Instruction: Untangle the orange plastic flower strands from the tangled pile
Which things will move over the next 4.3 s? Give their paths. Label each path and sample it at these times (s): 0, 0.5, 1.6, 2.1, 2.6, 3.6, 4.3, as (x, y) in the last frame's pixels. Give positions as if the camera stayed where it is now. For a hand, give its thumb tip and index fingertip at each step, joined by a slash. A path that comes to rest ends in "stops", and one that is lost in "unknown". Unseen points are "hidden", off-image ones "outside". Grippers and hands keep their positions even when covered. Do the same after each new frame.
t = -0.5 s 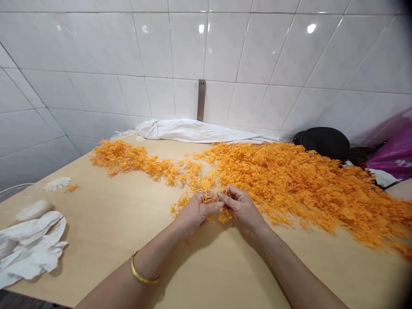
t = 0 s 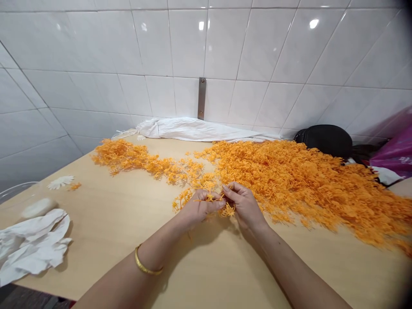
orange plastic flower strand: (221, 206) (203, 206) (190, 209) (207, 196) (211, 195) (213, 206) (203, 246)
left hand: (228, 204)/(222, 212) (206, 178)/(213, 186) (194, 175)/(196, 192) (210, 183)/(214, 198) (218, 188)/(216, 205) (231, 202)/(223, 220) (205, 179)/(226, 206)
right hand: (224, 186)/(228, 195) (236, 189)/(234, 184) (208, 218)/(220, 233) (226, 187)/(222, 191) (232, 181)/(233, 192) (262, 169)/(260, 177) (210, 213)/(211, 210)

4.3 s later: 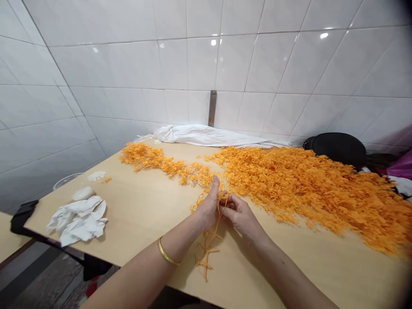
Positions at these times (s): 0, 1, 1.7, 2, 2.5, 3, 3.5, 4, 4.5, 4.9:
orange plastic flower strand: (212, 232) (214, 231) (236, 202) (232, 203) (225, 206) (229, 212) (222, 212) (220, 206) (223, 208) (227, 210)
left hand: (215, 177)/(233, 201) (210, 217)/(204, 223) (229, 187)/(231, 184) (224, 186)/(223, 187) (222, 182)/(221, 187) (226, 189)/(222, 192) (216, 184)/(215, 184) (214, 180)/(213, 182) (224, 187)/(223, 188) (225, 186)/(222, 188)
right hand: (219, 205)/(220, 203) (235, 213)/(237, 210) (232, 190)/(235, 189) (241, 185)/(236, 191) (229, 195)/(229, 200) (225, 198)/(227, 197) (225, 199)/(228, 208) (245, 189)/(240, 182) (224, 200)/(219, 198) (226, 195)/(224, 194)

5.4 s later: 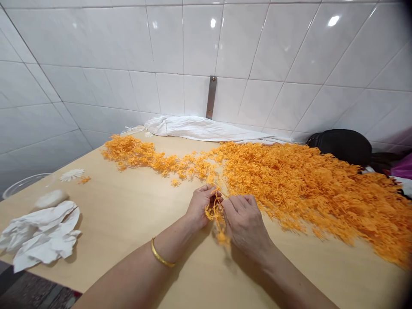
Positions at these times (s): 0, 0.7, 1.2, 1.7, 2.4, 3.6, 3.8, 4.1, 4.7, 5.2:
orange plastic flower strand: (217, 216) (221, 200) (231, 220) (231, 215) (227, 223) (226, 231) (223, 227) (227, 226) (252, 217) (240, 211)
left hand: (218, 190)/(213, 190) (214, 182)/(212, 188) (232, 201)/(228, 200) (222, 186)/(220, 190) (221, 203)/(221, 209) (227, 208)/(222, 213) (229, 206)/(229, 209) (232, 209)/(234, 215) (228, 199)/(226, 205) (216, 187)/(212, 194)
right hand: (229, 213)/(223, 220) (230, 204)/(229, 193) (238, 194)/(236, 204) (238, 193)/(233, 202) (254, 188)/(250, 191) (247, 190)/(250, 200) (268, 182)/(268, 186) (235, 202)/(235, 200) (277, 177)/(279, 189) (277, 179)/(276, 184)

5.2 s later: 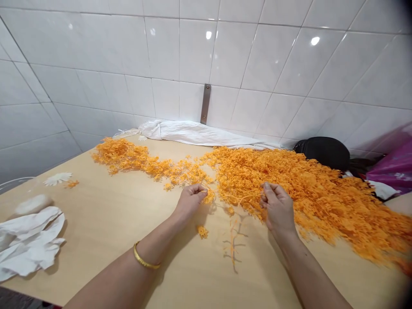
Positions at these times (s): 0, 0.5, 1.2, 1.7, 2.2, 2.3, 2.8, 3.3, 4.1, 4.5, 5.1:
orange plastic flower strand: (232, 215) (204, 211) (215, 223) (208, 224) (212, 228) (214, 229) (213, 232) (213, 228) (212, 232) (212, 232) (208, 229)
left hand: (208, 191)/(205, 198) (203, 184)/(201, 189) (220, 201)/(219, 209) (216, 194)/(213, 198) (218, 203)/(218, 205) (218, 204)/(218, 206) (218, 205)/(217, 207) (217, 197)/(214, 199) (220, 195)/(212, 204) (223, 196)/(216, 205) (217, 191)/(207, 201)
right hand: (266, 183)/(265, 188) (257, 186)/(262, 199) (238, 190)/(239, 200) (241, 187)/(238, 187) (226, 197)/(225, 201) (228, 195)/(229, 200) (228, 196)/(229, 202) (229, 201)/(231, 203) (227, 200)/(231, 205) (229, 199)/(228, 197) (255, 183)/(257, 191)

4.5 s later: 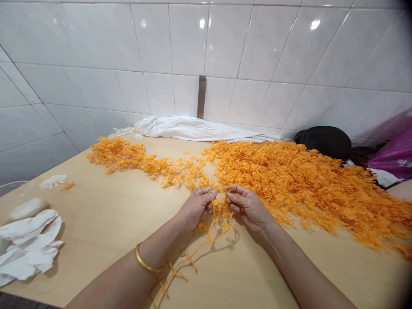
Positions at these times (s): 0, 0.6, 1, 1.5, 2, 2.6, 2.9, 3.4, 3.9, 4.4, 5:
orange plastic flower strand: (212, 228) (208, 225) (207, 226) (211, 226) (201, 223) (198, 222) (199, 220) (209, 211) (219, 219) (214, 219) (199, 214)
left hand: (222, 191)/(215, 201) (216, 186)/(206, 197) (219, 188)/(211, 199) (223, 190)/(217, 201) (206, 178)/(204, 189) (204, 176)/(204, 188) (196, 170)/(197, 184) (186, 164)/(197, 183) (227, 204)/(223, 205) (226, 206)/(225, 201) (208, 193)/(214, 187)
right hand: (228, 194)/(227, 192) (254, 176)/(257, 184) (215, 202)/(214, 200) (225, 193)/(230, 203) (267, 174)/(269, 177) (213, 215)/(212, 203) (222, 206)/(218, 194) (234, 199)/(228, 199) (230, 202)/(222, 194) (234, 198)/(225, 184) (235, 190)/(232, 190)

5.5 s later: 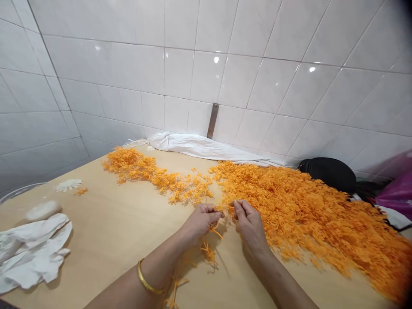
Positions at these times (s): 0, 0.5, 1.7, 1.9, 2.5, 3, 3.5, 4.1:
orange plastic flower strand: (211, 235) (215, 247) (214, 253) (211, 251) (212, 246) (213, 248) stops
left hand: (227, 214)/(226, 219) (237, 221)/(234, 228) (232, 225)/(227, 232) (233, 217)/(220, 226) (230, 223)/(227, 218) (235, 222)/(227, 223) (230, 220)/(218, 221) (234, 221)/(225, 227)
right hand: (235, 202)/(231, 210) (265, 193)/(260, 200) (246, 200)/(246, 208) (239, 203)/(239, 208) (229, 208)/(226, 214) (226, 210)/(227, 220) (259, 198)/(255, 195) (240, 205)/(244, 217)

